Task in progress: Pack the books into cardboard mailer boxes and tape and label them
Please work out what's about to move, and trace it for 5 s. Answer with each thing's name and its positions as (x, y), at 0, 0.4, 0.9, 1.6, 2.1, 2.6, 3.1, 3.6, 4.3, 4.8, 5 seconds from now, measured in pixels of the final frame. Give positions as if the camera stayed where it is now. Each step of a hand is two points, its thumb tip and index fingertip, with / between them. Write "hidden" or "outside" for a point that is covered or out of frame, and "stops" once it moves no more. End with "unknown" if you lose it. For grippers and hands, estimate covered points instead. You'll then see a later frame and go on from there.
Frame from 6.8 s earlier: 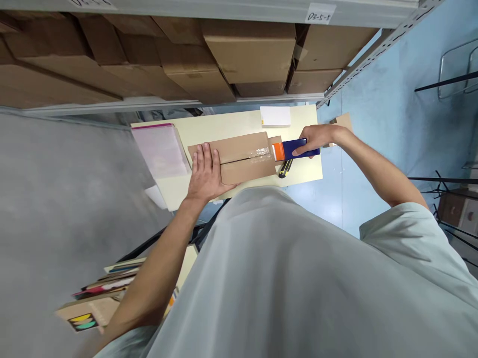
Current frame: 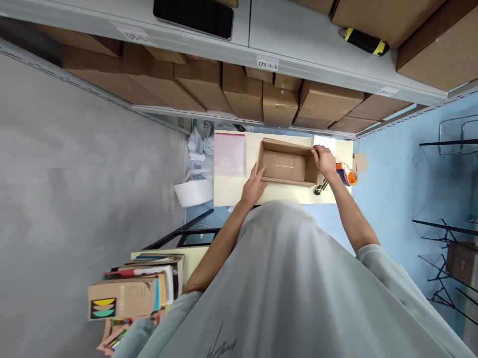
pink book in plastic sleeve: (229, 154) (229, 154) (227, 153) (194, 148) (321, 165) (326, 174) (317, 135) (287, 165) (307, 164) stops
left hand: (269, 182)/(265, 166) (240, 176)/(229, 162) (222, 160)/(218, 156) (189, 158)/(186, 155) (277, 175)/(277, 139) (268, 159)/(269, 133) (269, 160)/(261, 129) (266, 159)/(263, 132) (265, 153)/(249, 131) (271, 182)/(248, 156) (278, 192)/(272, 165)
right hand: (312, 149)/(311, 148) (271, 153)/(271, 144) (225, 158)/(235, 155) (209, 157)/(216, 152) (323, 172)/(318, 168) (322, 178)/(315, 172) (314, 143)/(312, 138) (290, 164)/(288, 161) (326, 163)/(335, 152) (310, 186)/(311, 172) (306, 196)/(305, 177)

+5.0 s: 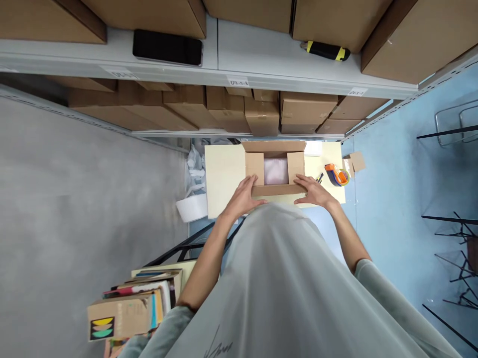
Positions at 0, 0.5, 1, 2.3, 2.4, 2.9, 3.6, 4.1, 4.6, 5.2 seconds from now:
orange and blue tape dispenser: (336, 175) (336, 175) (336, 175) (334, 169) (333, 167) (276, 180) (273, 184) (273, 185) (269, 189) (282, 184)
left hand: (265, 199)/(257, 174) (257, 169)/(239, 137) (252, 169)/(251, 165) (254, 178)/(249, 176) (254, 178)/(249, 176) (254, 178)/(252, 176) (254, 179)/(262, 181) (259, 184)/(260, 183) unknown
right hand: (293, 200)/(291, 182) (294, 163)/(301, 141) (298, 169)/(300, 163) (330, 175)/(334, 173) (328, 173)/(333, 173) (278, 187)/(292, 183) (274, 189)/(287, 185) (273, 192)/(286, 186) (268, 194)/(286, 189) (279, 191)/(299, 188)

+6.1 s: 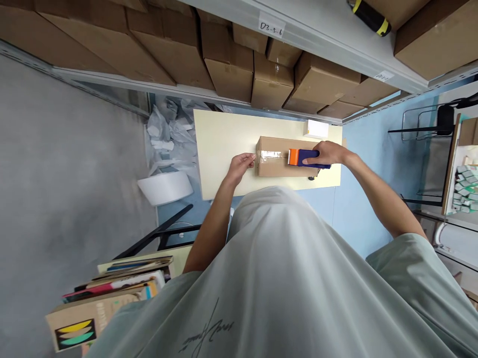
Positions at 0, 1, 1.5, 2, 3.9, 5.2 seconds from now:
orange and blue tape dispenser: (308, 158) (317, 159) (333, 162) (340, 163) (332, 150) (332, 150)
left hand: (260, 153)/(256, 158) (296, 176)/(280, 145) (297, 176)/(278, 143) (296, 175)/(277, 144) (276, 152)/(269, 152) (257, 165)/(250, 160)
right hand: (300, 166)/(315, 164) (312, 167)/(321, 162) (332, 166)/(338, 168) (340, 167)/(345, 168) (317, 155)/(312, 152) (309, 172)/(305, 160)

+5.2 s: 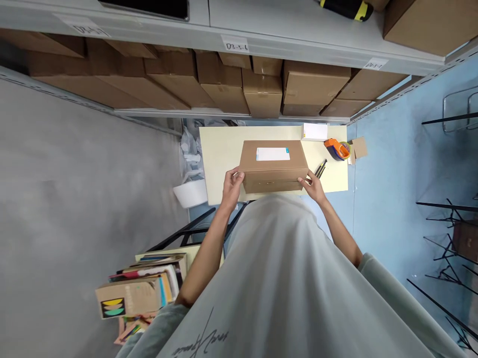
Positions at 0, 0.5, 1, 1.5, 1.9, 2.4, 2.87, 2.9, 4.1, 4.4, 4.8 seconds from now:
white shipping label: hidden hidden hidden hidden hidden (307, 134) (307, 134) (307, 134) (333, 133) (332, 133) (355, 137)
left hand: (242, 173)/(241, 169) (251, 188)/(251, 172) (260, 183)/(251, 168) (254, 178)/(246, 165) (250, 170)/(239, 160) (301, 135)/(302, 125) (300, 139)/(303, 125) (300, 138)/(302, 126) (315, 141)/(321, 129) stops
right hand: (297, 178)/(298, 165) (296, 185)/(296, 170) (294, 183)/(298, 164) (301, 178)/(303, 164) (305, 166)/(303, 160) (314, 143)/(313, 126) (310, 142)/(311, 127) (311, 142)/(311, 127) (342, 128)/(344, 130) (341, 128)/(340, 132) (369, 127)/(363, 136)

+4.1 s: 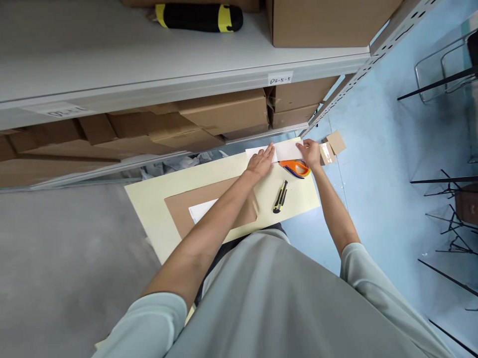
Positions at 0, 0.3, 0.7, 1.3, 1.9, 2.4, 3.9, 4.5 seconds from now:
white shipping label: (288, 149) (288, 149) (313, 150) (246, 219) (184, 260) (166, 269) (187, 262) (161, 256)
label backing paper: hidden hidden hidden hidden hidden hidden (175, 292) (101, 257)
left hand: (270, 165)/(275, 148) (268, 160)/(276, 149) (270, 162)/(276, 150) (215, 244)/(222, 230) (111, 331)/(158, 288) (103, 343)/(133, 310) (154, 290)/(159, 283) (60, 285)/(69, 285)
right hand: (296, 143)/(300, 144) (296, 142)/(296, 147) (324, 137)/(322, 147) (267, 216)/(273, 210) (215, 263)/(222, 249) (185, 287)/(209, 258) (199, 267)/(209, 263) (169, 266)/(189, 259)

